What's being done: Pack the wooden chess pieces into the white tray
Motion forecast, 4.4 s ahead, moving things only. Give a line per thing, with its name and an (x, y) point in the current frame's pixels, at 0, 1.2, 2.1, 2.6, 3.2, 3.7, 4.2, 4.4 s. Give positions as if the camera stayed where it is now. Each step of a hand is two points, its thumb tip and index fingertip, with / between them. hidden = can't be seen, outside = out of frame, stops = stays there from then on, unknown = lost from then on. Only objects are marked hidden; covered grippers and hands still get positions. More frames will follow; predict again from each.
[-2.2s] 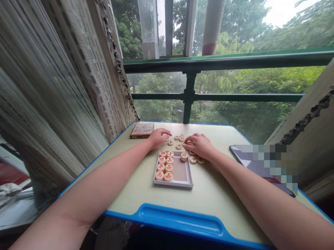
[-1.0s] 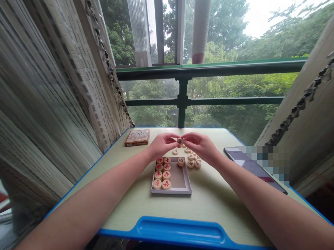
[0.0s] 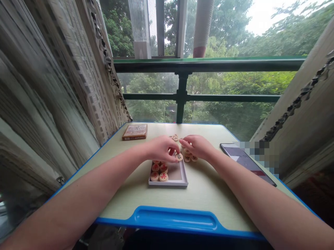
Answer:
round wooden chess piece with dark character: (175, 153) (176, 162) (179, 163) stops
left hand: (177, 160)/(178, 157) (176, 164)/(173, 165) (179, 164)/(172, 163) (178, 167)/(172, 163) (178, 167)/(170, 162) (172, 137)/(172, 138) (168, 130)/(174, 138) (167, 129)/(172, 137)
right hand: (181, 141)/(185, 147) (182, 138)/(189, 147) (183, 139)/(191, 148) (184, 139)/(192, 147) (184, 139)/(191, 148) (189, 136)/(187, 136) (189, 138)/(181, 135) (187, 138)/(177, 135)

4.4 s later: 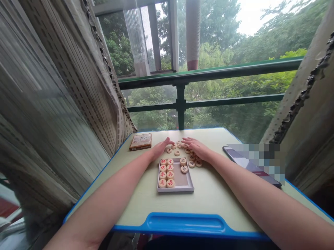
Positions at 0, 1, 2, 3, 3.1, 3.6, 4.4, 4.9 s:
round wooden chess piece with dark character: hidden hidden hidden hidden hidden (192, 151) (188, 159) (185, 165)
left hand: (170, 138)/(175, 144) (167, 149)/(170, 147) (167, 148)/(168, 149) (166, 147)/(167, 146) (166, 145)/(167, 144) (164, 144)/(163, 146) (159, 146)/(158, 149) (159, 147)/(158, 149)
right hand: (189, 145)/(180, 143) (189, 147)/(183, 146) (194, 147)/(189, 147) (191, 149)/(188, 148) (188, 151)/(186, 150) (186, 153)/(188, 152) (184, 164)/(182, 162) (183, 172)/(187, 168)

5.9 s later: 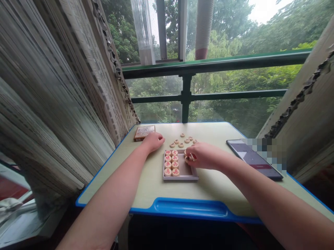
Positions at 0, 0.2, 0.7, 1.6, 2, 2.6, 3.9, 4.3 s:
left hand: (164, 139)/(163, 142) (164, 139)/(163, 142) (163, 139)/(163, 142) (166, 140)/(166, 142) (167, 140)/(166, 143) (175, 136)/(172, 140) (174, 133)/(174, 144) (174, 135)/(171, 145)
right hand: (190, 161)/(191, 160) (189, 161)/(190, 159) (188, 159)/(190, 158) (204, 137)/(202, 140) (200, 150)/(198, 149) (209, 143)/(202, 139) (203, 143)/(198, 142) (206, 150)/(201, 147)

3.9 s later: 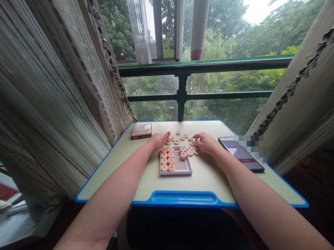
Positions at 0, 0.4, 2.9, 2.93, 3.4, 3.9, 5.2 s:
round wooden chess piece with dark character: hidden hidden (196, 153) (196, 153) (196, 153) (196, 153) (185, 164)
right hand: (197, 140)/(193, 139) (200, 146)/(195, 144) (195, 140)/(190, 140) (195, 140)/(190, 140) (194, 141)/(189, 141) (195, 140)/(194, 138) (186, 167)/(185, 164)

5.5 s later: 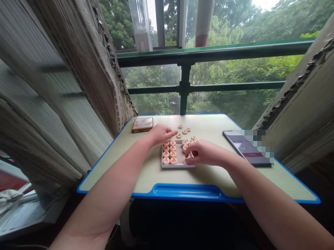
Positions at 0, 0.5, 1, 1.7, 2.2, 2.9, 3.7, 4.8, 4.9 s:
left hand: (178, 132)/(172, 137) (178, 133)/(172, 137) (178, 134)/(172, 138) (179, 135)/(174, 137) (178, 133)/(172, 138) (171, 130)/(170, 135) (167, 136)/(168, 133) stops
right hand: (189, 161)/(187, 160) (189, 160)/(189, 159) (188, 157)/(189, 158) (188, 157)/(188, 156) (188, 152)/(189, 154) (199, 135)/(195, 137) (198, 140)/(194, 140) stops

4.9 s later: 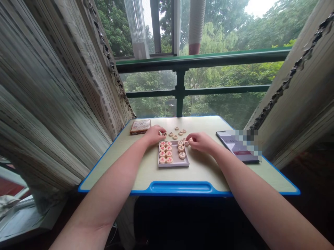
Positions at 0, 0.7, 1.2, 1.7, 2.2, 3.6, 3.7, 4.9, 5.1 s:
round wooden chess piece with dark character: hidden hidden hidden hidden (189, 144) (184, 152) (183, 152) stops
left hand: (166, 138)/(166, 133) (167, 139)/(167, 130) (166, 137)/(167, 135) (166, 136)/(166, 134) (166, 136)/(166, 134) (167, 136)/(167, 135) (167, 136)/(167, 135) (166, 132)/(167, 132) (172, 132)/(173, 133)
right hand: (190, 142)/(186, 142) (185, 139)/(183, 134) (188, 146)/(187, 140) (189, 145)/(188, 143) (189, 147)/(186, 144) (183, 156)/(181, 153) (184, 156)/(181, 152) (187, 140)/(181, 142) (186, 138)/(181, 139)

